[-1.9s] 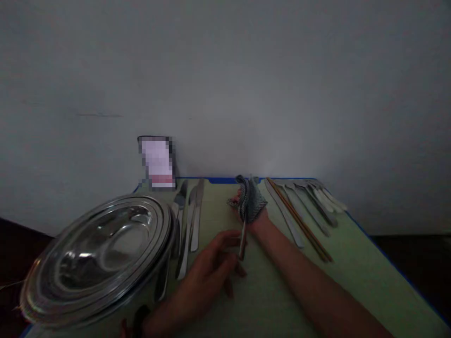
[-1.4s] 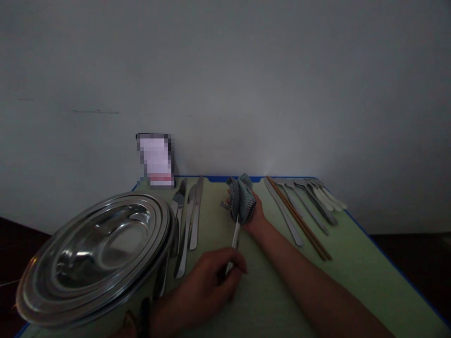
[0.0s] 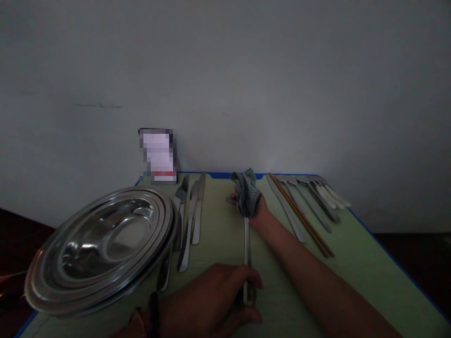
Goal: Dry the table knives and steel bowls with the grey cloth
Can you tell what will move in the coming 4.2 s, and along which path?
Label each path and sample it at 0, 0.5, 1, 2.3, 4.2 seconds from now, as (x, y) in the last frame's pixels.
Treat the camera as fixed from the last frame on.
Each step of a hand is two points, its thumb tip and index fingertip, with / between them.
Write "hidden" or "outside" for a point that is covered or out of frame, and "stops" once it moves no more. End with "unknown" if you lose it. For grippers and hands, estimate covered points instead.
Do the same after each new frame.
steel table knife: (247, 239) (247, 239) (246, 239) (231, 212) (236, 216)
grey cloth: (245, 193) (248, 193) (247, 193) (231, 203) hidden
left hand: (257, 318)/(257, 300) (255, 307)/(261, 304) (253, 302)/(262, 303) (238, 246)/(239, 246) (237, 248)/(243, 252)
right hand: (244, 180)/(243, 184) (244, 180)/(241, 181) (244, 180)/(242, 183) (231, 186)/(226, 189) unknown

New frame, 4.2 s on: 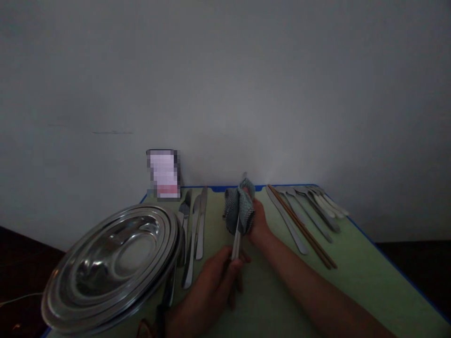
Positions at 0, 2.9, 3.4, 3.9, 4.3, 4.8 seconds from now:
steel table knife: (238, 228) (237, 246) (254, 226) (242, 241) (248, 222) (236, 237)
grey cloth: hidden (235, 212) (263, 185) (245, 208) (248, 218) (246, 221)
left hand: (241, 260)/(246, 264) (245, 260)/(245, 272) (245, 266)/(246, 279) (244, 257)/(243, 274) (242, 250)/(242, 267) (240, 248)/(242, 264)

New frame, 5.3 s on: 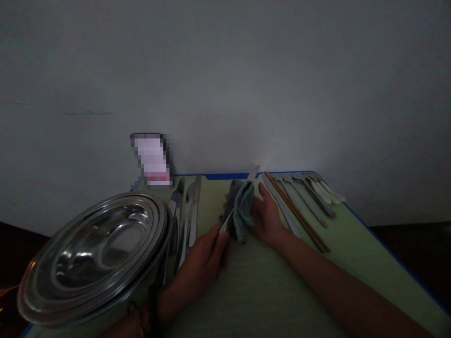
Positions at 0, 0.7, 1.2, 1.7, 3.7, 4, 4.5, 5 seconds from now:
steel table knife: (231, 215) (236, 200) (236, 197) (235, 252) (235, 245) (234, 241) (232, 230) (233, 234)
grey cloth: (240, 209) (241, 232) (241, 239) (241, 218) (244, 211) (241, 216) stops
left hand: (229, 232)/(229, 249) (227, 229)/(230, 242) (229, 236)/(231, 245) (238, 270)/(228, 287) (236, 257)/(238, 262) (235, 255)/(238, 258) (235, 246)/(238, 251) (236, 247)/(238, 248)
right hand: (254, 186)/(236, 197) (229, 218)/(221, 214) (225, 217)/(216, 220) (246, 188)/(234, 198) (258, 182)/(237, 192) (242, 187)/(236, 200) (244, 193)/(243, 194) unknown

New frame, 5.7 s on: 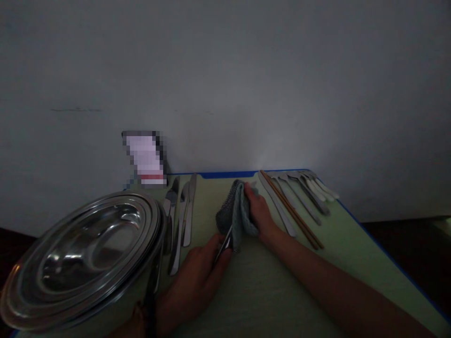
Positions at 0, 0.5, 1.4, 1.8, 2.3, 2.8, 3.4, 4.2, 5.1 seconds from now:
steel table knife: (228, 236) (229, 241) (230, 238) (229, 232) (229, 232) (233, 236) (229, 242) (232, 233) (235, 170)
grey cloth: (237, 212) (243, 209) (242, 204) (240, 201) (238, 206) (243, 206) (241, 208) (259, 217) (249, 196)
left hand: (231, 250)/(234, 251) (233, 252)/(235, 256) (231, 250)/(233, 257) (229, 247)/(230, 256) (231, 247)/(231, 256) (231, 254)/(233, 261) (231, 252)/(234, 253) (228, 265)/(223, 262) (197, 156)/(200, 175)
right hand: (243, 183)/(239, 199) (259, 179)/(241, 192) (261, 176)/(242, 179) (257, 178)/(242, 187) (246, 181)/(239, 189) (257, 179)/(253, 192) (255, 179)/(249, 195) (267, 179)/(257, 182) (231, 157)/(225, 176)

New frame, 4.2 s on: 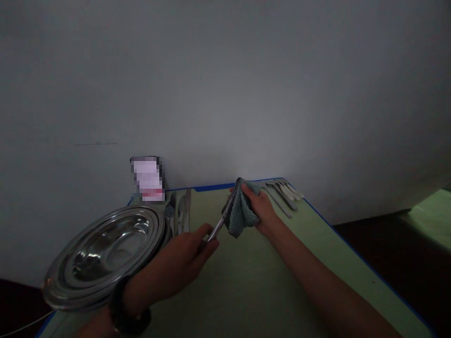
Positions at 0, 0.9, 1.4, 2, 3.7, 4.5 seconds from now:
steel table knife: (221, 222) (219, 177) (193, 180) (214, 198) (223, 192) (229, 197)
grey cloth: (240, 209) (229, 191) (231, 203) (267, 202) hidden (276, 199)
left hand: (219, 240)/(216, 244) (196, 170)/(198, 182) (160, 153)/(158, 162) (175, 205)/(165, 215) (184, 198)/(177, 216) (187, 202)/(180, 219)
right hand: (242, 182)/(237, 186) (216, 168)/(214, 181) (210, 194)/(211, 204) (247, 201)/(249, 208) unknown

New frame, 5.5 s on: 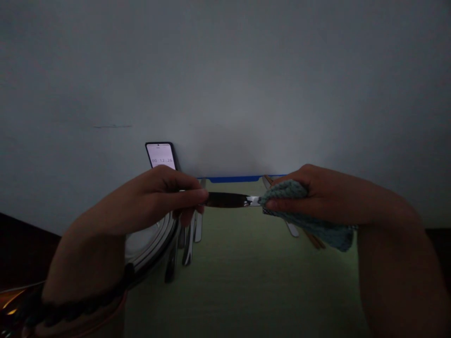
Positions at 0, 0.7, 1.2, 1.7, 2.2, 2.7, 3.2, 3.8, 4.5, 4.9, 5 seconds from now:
steel table knife: (250, 201) (232, 204) (240, 197) (233, 194) (234, 177) (239, 196) (239, 188) (186, 169) (278, 172) (274, 198) (272, 198)
grey cloth: (307, 214) (284, 221) (297, 212) (291, 217) (290, 192) (289, 213) (288, 211) (254, 239) stops
left hand: (209, 197)/(196, 219) (207, 198)/(201, 214) (197, 200)/(191, 213) (174, 171)/(186, 184) (183, 181)/(186, 184) (205, 194)/(205, 196) (201, 182)/(202, 184) (131, 128)/(125, 126) (244, 182)/(242, 171) (270, 233)/(270, 235) (265, 222)/(265, 225)
right hand: (269, 210)/(281, 217) (246, 214)/(257, 218) (262, 204)/(279, 211) (257, 202)/(278, 210) (270, 181)/(265, 182) (252, 204)/(264, 207) (258, 200)/(274, 208) (250, 229)/(243, 207) (282, 179)/(286, 189) (277, 199)/(277, 205) (276, 203)/(276, 204)

